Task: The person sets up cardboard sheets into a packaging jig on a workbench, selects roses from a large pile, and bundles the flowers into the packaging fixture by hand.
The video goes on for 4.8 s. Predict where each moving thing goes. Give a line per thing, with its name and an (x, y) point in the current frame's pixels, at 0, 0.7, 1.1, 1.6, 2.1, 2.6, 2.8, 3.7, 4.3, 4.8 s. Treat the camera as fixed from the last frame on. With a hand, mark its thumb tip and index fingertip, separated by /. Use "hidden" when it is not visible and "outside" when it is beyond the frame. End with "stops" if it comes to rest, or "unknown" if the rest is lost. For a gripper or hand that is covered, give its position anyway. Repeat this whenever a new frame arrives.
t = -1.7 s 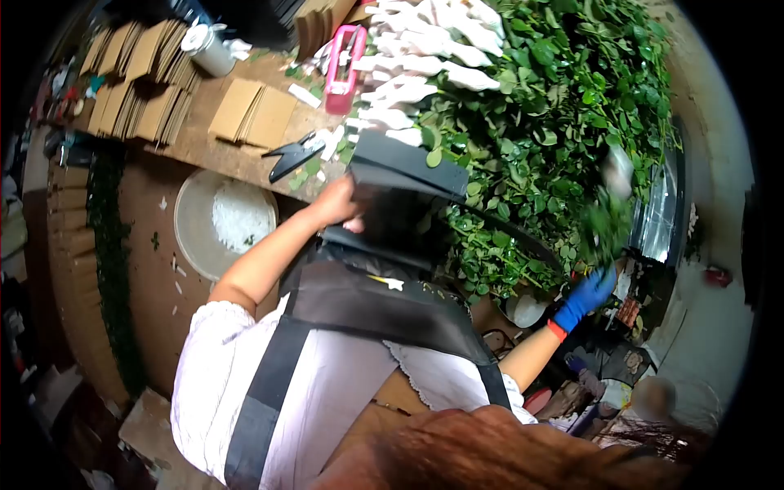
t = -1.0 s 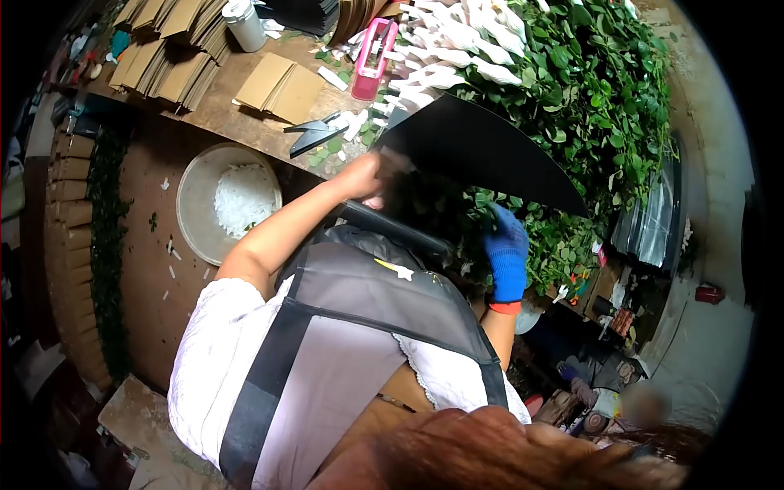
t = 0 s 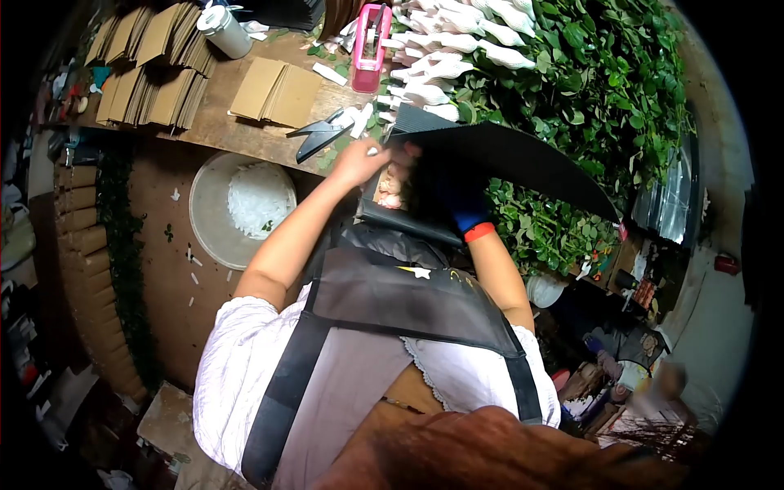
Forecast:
white mesh bud sleeve: (390, 152) (387, 151) (208, 209) hidden hidden hidden hidden hidden hidden hidden
left hand: (388, 155)/(377, 156) (368, 141)/(361, 140) (261, 180)/(252, 171) (371, 189)/(385, 150) (375, 193)/(382, 148) (387, 202)/(389, 169) (388, 197)/(389, 179) (395, 182)/(391, 164) (393, 178)/(386, 148) (399, 165)/(404, 151)
right hand: (428, 166)/(429, 152) (427, 163)/(430, 145) (415, 186)/(409, 159) (400, 191)/(400, 158) (396, 186)/(399, 159) (404, 184)/(401, 161) (398, 185)/(396, 164) (408, 170)/(405, 155) (424, 162)/(426, 153) (427, 167)/(420, 152)

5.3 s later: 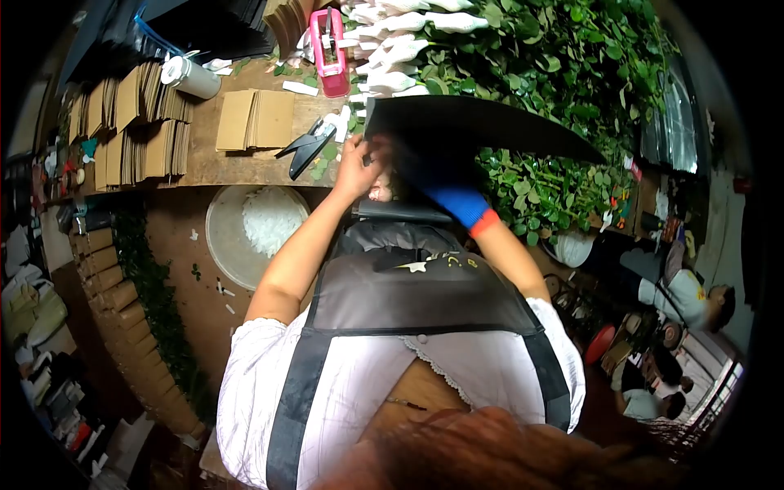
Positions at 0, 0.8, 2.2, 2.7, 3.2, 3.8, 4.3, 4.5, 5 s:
black corrugated wrapping sheet: (463, 132) (413, 178) (418, 139) (415, 165) (422, 174) (426, 170) (420, 173) stops
small brown cardboard sheet: (235, 120) (235, 120) (228, 126) (337, 158) (396, 174) (404, 171) (401, 173) (401, 160) (401, 160)
leafy rose with white sleeve: hidden hidden hidden hidden hidden (464, 101) (466, 86) (429, 162) (442, 198)
left hand: (384, 161)/(385, 146) (372, 160)/(376, 150) (408, 180)/(425, 156) (411, 193)/(419, 155) (365, 169)/(374, 151) (393, 181)/(396, 175) (391, 183)/(391, 176) (390, 201)/(387, 167) (388, 206)/(394, 190)
right hand: (407, 159)/(399, 144) (428, 197)/(426, 164) (238, 123)/(226, 115) (349, 154)/(351, 141) (408, 175)/(422, 179) (529, 125)/(536, 105) (552, 137)/(542, 105) (541, 187)/(518, 166) (524, 145)/(522, 133)

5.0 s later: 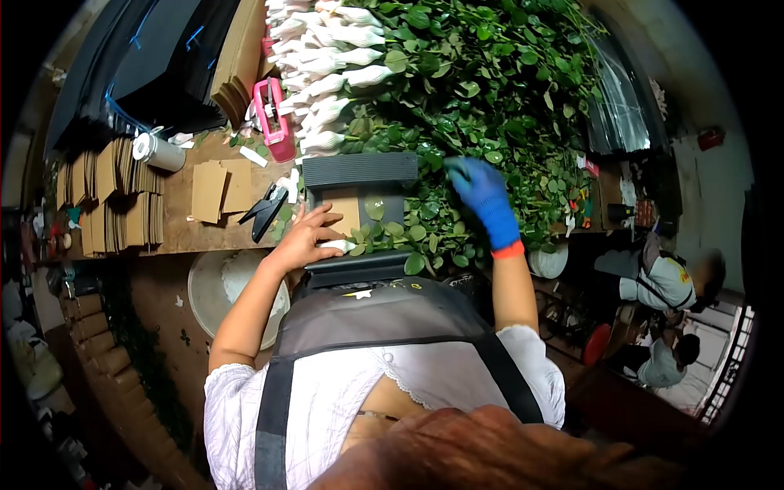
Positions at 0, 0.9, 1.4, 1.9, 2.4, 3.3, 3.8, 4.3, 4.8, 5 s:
leafy rose with white sleeve: hidden (375, 198) (391, 227) stops
leafy rose with white sleeve: hidden (359, 162) (381, 165) (381, 165) (389, 220) stops
leafy rose with white sleeve: hidden hidden hidden hidden hidden (393, 143) (397, 197) (406, 195) (393, 211) (392, 211)
left hand: (338, 256)/(341, 240) (334, 258)/(342, 231) (337, 255)/(344, 219) (340, 243)/(340, 224) (329, 240)/(333, 225) (340, 219)/(337, 208) (343, 223)/(339, 200) (340, 225)/(340, 208) stops
right hand: (453, 175)/(449, 164) (461, 179)/(440, 161) (457, 215)/(444, 206) (464, 186)/(461, 156) (464, 206)/(444, 193) (450, 178)/(453, 166) (475, 204)/(467, 186) (497, 188)/(496, 173) (429, 140)/(421, 122) (419, 157)/(415, 138)

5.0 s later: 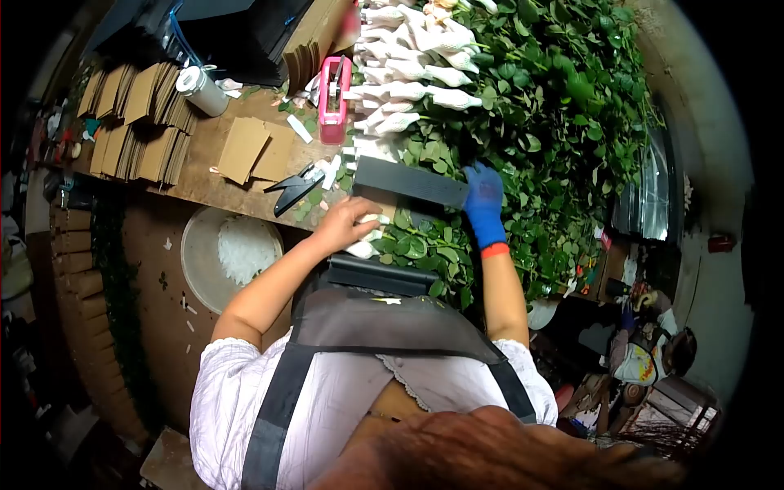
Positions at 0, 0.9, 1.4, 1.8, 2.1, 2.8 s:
leafy rose with white sleeve: hidden (454, 138) (402, 130) (434, 196) (449, 180) (423, 224)
right hand: (464, 186)/(467, 168) (519, 167)/(522, 146) (482, 152)/(484, 132) (504, 209)/(493, 184) (514, 233)/(512, 206) (514, 195)/(515, 165)

